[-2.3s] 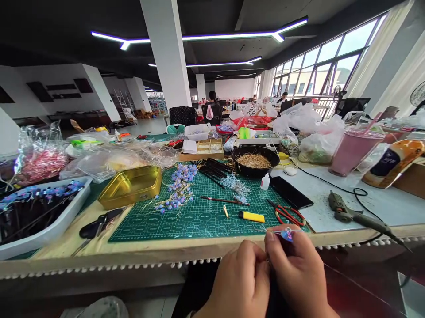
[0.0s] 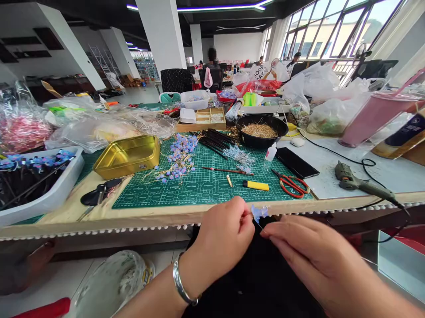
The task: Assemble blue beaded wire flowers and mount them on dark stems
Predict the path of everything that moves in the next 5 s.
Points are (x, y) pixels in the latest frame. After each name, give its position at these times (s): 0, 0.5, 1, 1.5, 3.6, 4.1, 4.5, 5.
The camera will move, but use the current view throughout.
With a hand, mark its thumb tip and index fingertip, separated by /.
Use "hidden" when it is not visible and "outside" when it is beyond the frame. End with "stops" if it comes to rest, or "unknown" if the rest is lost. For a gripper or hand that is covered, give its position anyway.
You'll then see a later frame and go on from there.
blue beaded wire flower: (256, 214) (257, 214) (259, 215) (255, 210) (284, 257) (288, 264) (279, 254) (267, 239)
blue flower bud wire sprig: (264, 212) (274, 214) (275, 217) (271, 209) hidden hidden hidden (290, 242)
left hand: (247, 217)/(249, 225) (253, 215)/(249, 223) (260, 222)/(253, 224) (257, 220)/(247, 218) (264, 253)/(281, 234) (265, 258)/(279, 256) unknown
right hand: (276, 234)/(264, 246) (258, 241)/(251, 252) (264, 223)/(268, 233) (261, 219)/(260, 221) unknown

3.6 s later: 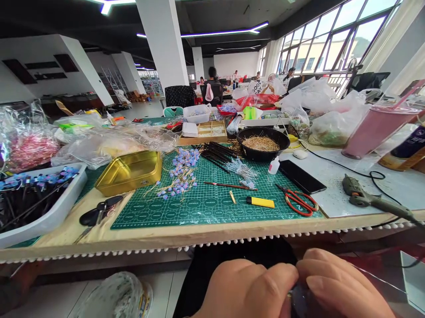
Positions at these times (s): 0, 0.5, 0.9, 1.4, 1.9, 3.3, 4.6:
blue beaded wire flower: (299, 300) (304, 309) (293, 296) (278, 279) (268, 256) (256, 245) (248, 238)
blue flower bud wire sprig: hidden hidden hidden (305, 285) (288, 262) (270, 248) (264, 241)
left hand: (276, 292)/(294, 270) (277, 298)/(293, 297) unknown

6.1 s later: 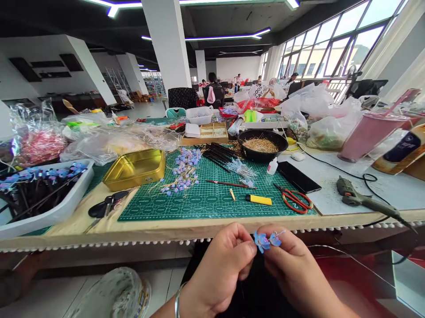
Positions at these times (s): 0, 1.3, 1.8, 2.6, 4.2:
blue beaded wire flower: (262, 242) (282, 268) (264, 225) (276, 249) (304, 307)
blue flower bud wire sprig: (275, 239) (294, 261) (278, 225) (287, 250) hidden
left hand: (256, 245)/(246, 248) (254, 253)/(262, 263) (255, 231)/(252, 237) (251, 253)/(257, 260) (270, 297)/(278, 301)
right hand: (258, 237)/(256, 241) (255, 254)/(261, 273) (260, 225)/(263, 236) (264, 290)/(280, 317) (277, 286)/(276, 293)

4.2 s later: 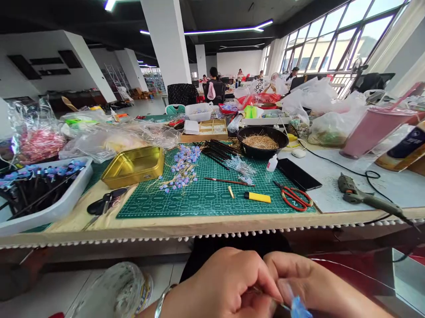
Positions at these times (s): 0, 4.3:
blue beaded wire flower: (299, 308) (238, 217)
left hand: (264, 297)/(272, 302) (246, 216)/(236, 212)
right hand: (271, 286)/(271, 293) (271, 268)/(260, 269)

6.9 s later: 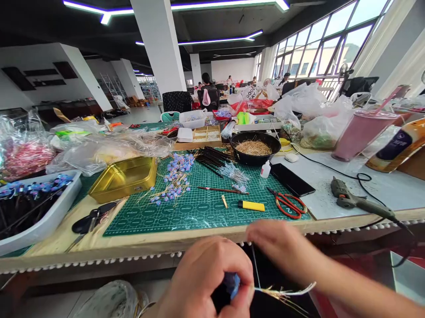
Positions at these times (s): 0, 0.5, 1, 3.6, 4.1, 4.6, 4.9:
blue beaded wire flower: (232, 283) (232, 281) (214, 237) (255, 299) (254, 291) (253, 293) (266, 264)
left hand: (232, 274)/(245, 283) (231, 273)/(245, 279) (230, 226)/(247, 222) (257, 291)/(249, 274) (255, 283)/(250, 269) (255, 287)/(252, 271) (261, 270)/(260, 242)
right hand: (252, 238)/(250, 249) (258, 228)/(257, 247) (254, 269)/(243, 262) unknown

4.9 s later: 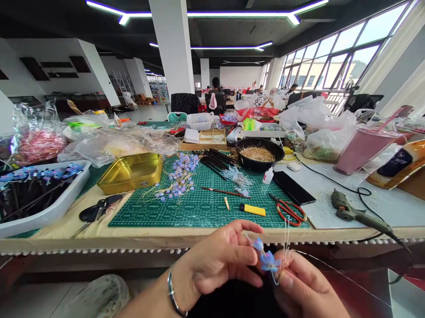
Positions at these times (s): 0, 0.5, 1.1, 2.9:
blue beaded wire flower: (268, 261) (266, 237) (246, 159) (255, 139)
blue flower bud wire sprig: (259, 246) (260, 223) (243, 154) (253, 137)
red-handled scissors: (288, 210) (288, 210) (290, 199) (266, 155)
left hand: (265, 264)/(263, 241) (275, 246)/(262, 251) (254, 165)/(250, 167) (257, 139)/(257, 141)

